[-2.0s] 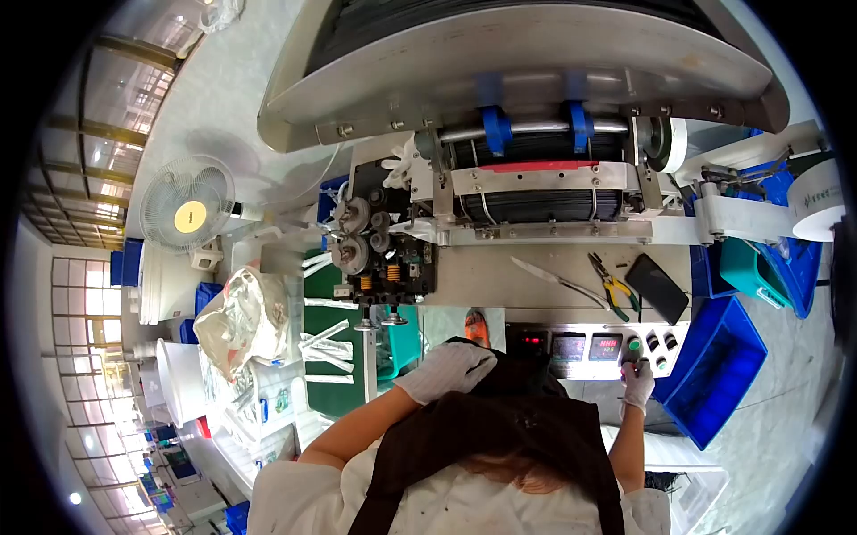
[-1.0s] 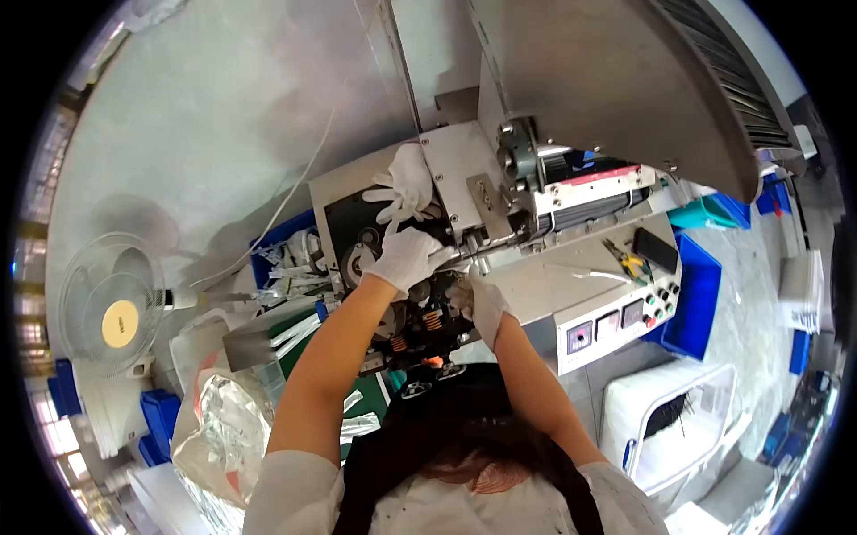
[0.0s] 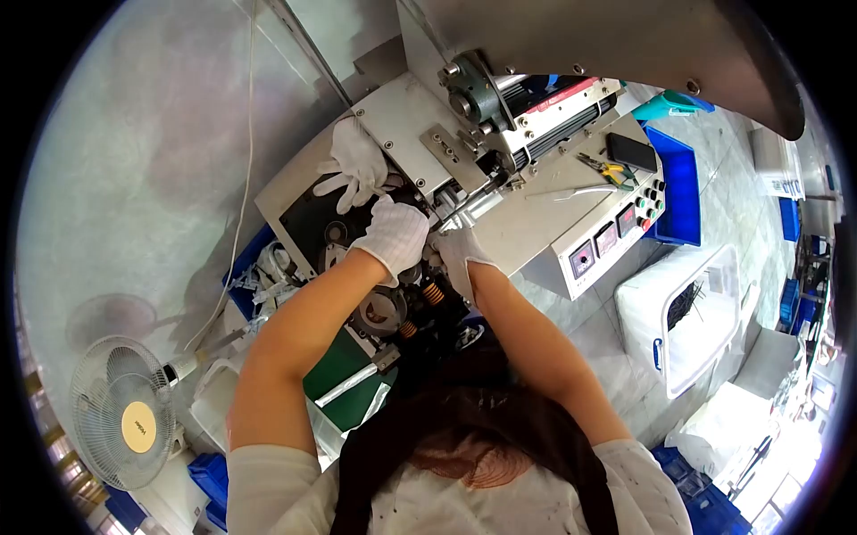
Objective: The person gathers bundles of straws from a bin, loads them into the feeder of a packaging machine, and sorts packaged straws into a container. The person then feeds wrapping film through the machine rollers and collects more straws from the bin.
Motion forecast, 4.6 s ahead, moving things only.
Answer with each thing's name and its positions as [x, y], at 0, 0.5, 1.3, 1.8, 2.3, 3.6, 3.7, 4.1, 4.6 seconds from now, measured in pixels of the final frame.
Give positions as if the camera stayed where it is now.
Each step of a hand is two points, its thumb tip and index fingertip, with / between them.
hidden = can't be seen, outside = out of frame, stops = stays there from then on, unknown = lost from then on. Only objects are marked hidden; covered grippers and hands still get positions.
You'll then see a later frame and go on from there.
white wrapping film strip: [462, 218] [462, 218] hidden hidden [460, 222] [510, 225] stops
left hand: [409, 240]/[407, 236] [384, 198]/[365, 202] [302, 322]/[299, 324] [409, 252]/[403, 240] [415, 251]/[418, 249] [466, 314]/[464, 311] [467, 315]/[461, 313] [467, 312]/[463, 312] [469, 304]/[462, 302]
right hand: [426, 243]/[430, 254] [428, 260]/[434, 258] [420, 244]/[417, 241] [423, 241]/[417, 233] [453, 248]/[449, 228] [456, 229]/[451, 213] [454, 227]/[450, 211] [462, 209]/[456, 213] [453, 235]/[447, 231]

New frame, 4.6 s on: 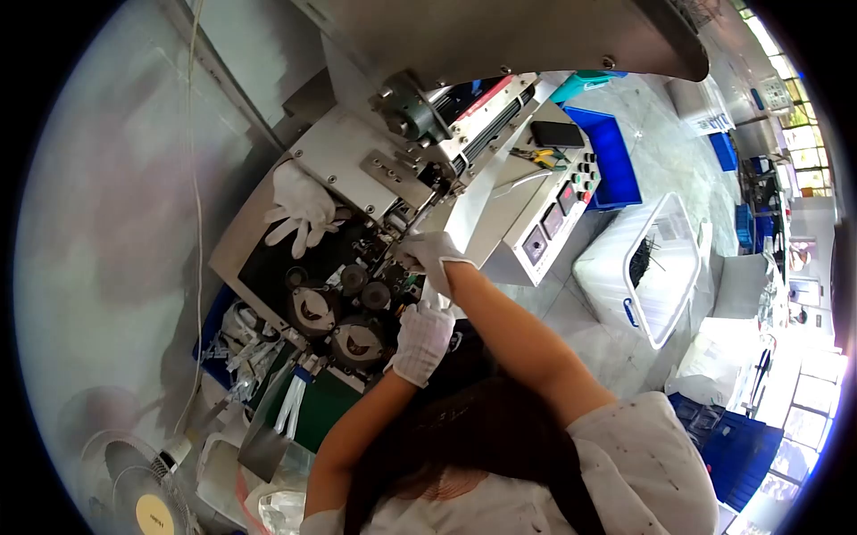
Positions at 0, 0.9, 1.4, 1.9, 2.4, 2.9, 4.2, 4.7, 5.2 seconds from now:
white wrapping film strip: [463, 225] [463, 227] [462, 231] [466, 229] [449, 255] [455, 245] [422, 260] [408, 241] [396, 240]
few loose black straws: [423, 214] [423, 214] [412, 221] [421, 214] [470, 204] hidden hidden hidden hidden
left hand: [442, 313]/[435, 313] [435, 319]/[434, 318] [440, 326]/[440, 324] [437, 322]/[437, 323] [435, 317]/[435, 312] [439, 304]/[435, 300] [417, 286]/[413, 276] [409, 249]/[405, 245] [382, 254]/[382, 250]
right hand: [410, 252]/[403, 251] [413, 248]/[413, 250] [403, 248]/[400, 256] [401, 232]/[403, 241] [499, 179]/[497, 188] unknown

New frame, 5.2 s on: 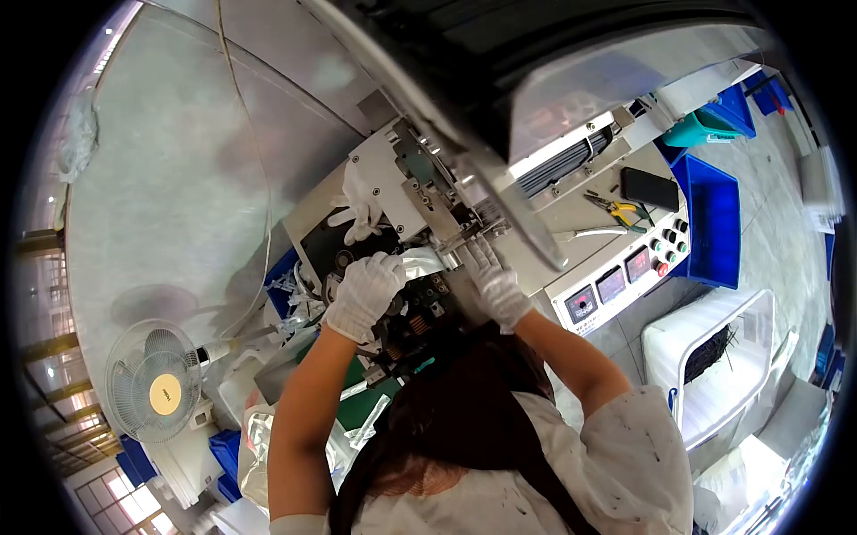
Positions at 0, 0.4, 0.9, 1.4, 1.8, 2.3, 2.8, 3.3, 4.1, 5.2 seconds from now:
white wrapping film strip: [420, 262] [420, 271] [394, 289] [376, 300] [348, 301] [370, 304] [376, 293] [379, 287] [383, 289] [291, 352]
left hand: [391, 275]/[391, 272] [405, 294]/[402, 292] [359, 313]/[361, 306] [339, 328]/[342, 324] [299, 326]/[325, 322] [343, 313]/[340, 321] [343, 320]/[334, 324] [336, 316]/[332, 321] [335, 322]/[335, 323] [277, 360]/[283, 351]
right hand: [473, 283]/[461, 250] [444, 287]/[427, 254] [432, 286]/[431, 261] [426, 291]/[428, 298] [404, 270]/[406, 291] [409, 281]/[413, 298] [574, 285]/[575, 289] [644, 255]/[664, 243] [579, 298]/[593, 284] [513, 342]/[527, 323]

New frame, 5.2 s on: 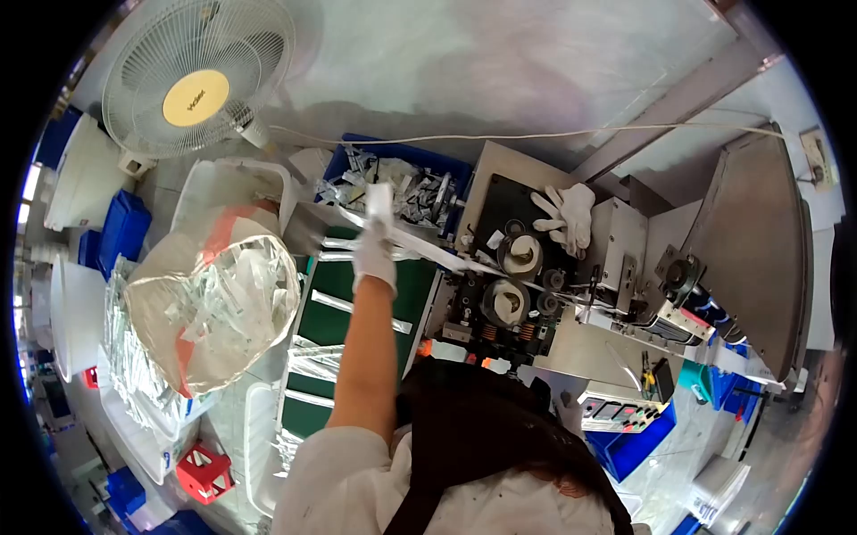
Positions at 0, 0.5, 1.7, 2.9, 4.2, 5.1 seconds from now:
white wrapping film strip: [395, 234] [184, 291] hidden hidden hidden hidden
left hand: [378, 225]/[379, 223] [184, 297]/[184, 295] [194, 287]/[199, 279] [563, 512]/[550, 492] outside [564, 533]/[554, 520]
right hand: [553, 397]/[562, 392] [551, 397]/[557, 392] [566, 405]/[568, 399] [595, 439]/[589, 424] outside outside

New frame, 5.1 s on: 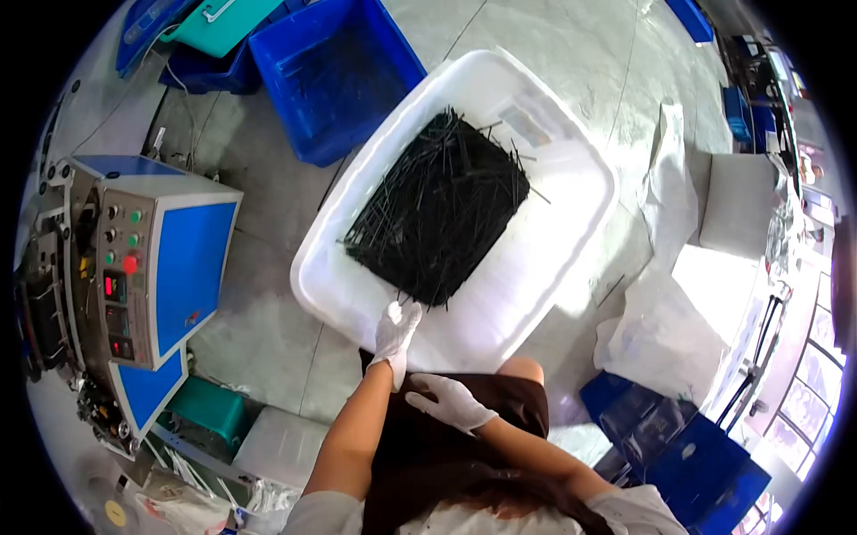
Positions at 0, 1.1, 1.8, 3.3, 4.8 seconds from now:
bundle of black straws: hidden hidden [444, 205] [462, 172] [410, 255]
left hand: [416, 306]/[397, 302] [419, 275]/[409, 278] [424, 179]/[398, 174] [464, 196]/[451, 178] [428, 282]/[424, 283]
right hand: [413, 398]/[424, 377] [448, 301]/[449, 302] [478, 184]/[489, 192] [470, 190]/[472, 184] [422, 265]/[421, 246]

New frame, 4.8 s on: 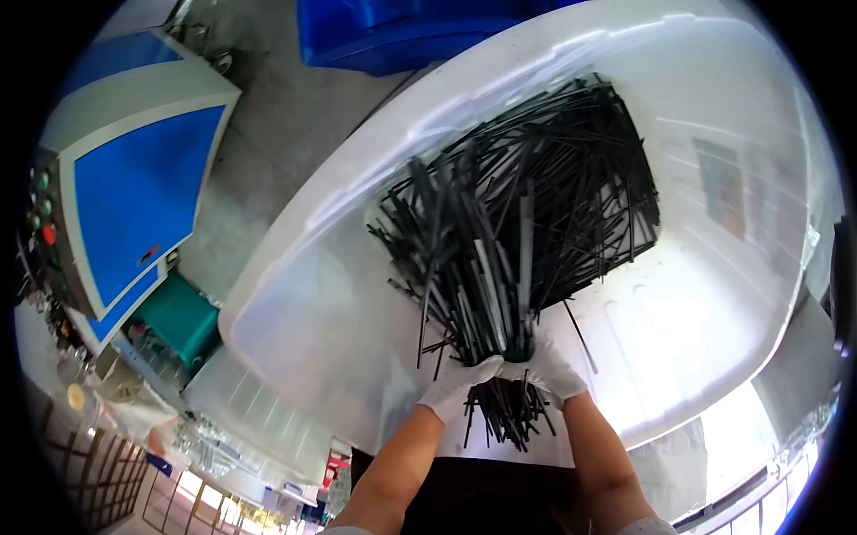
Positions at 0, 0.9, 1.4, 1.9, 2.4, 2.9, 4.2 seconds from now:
bundle of black straws: [482, 308] [462, 296] [494, 333] [439, 243] [468, 320] [506, 411] hidden
left hand: [486, 355]/[479, 342] [491, 345]/[490, 331] [507, 359]/[505, 333] [450, 271]/[454, 245] [470, 333]/[468, 302] [512, 419]/[517, 395] unknown
right hand: [491, 367]/[506, 314] [483, 360]/[486, 302] [501, 384]/[506, 323] [453, 270]/[451, 228] [457, 359]/[470, 279] [498, 435]/[512, 382] outside

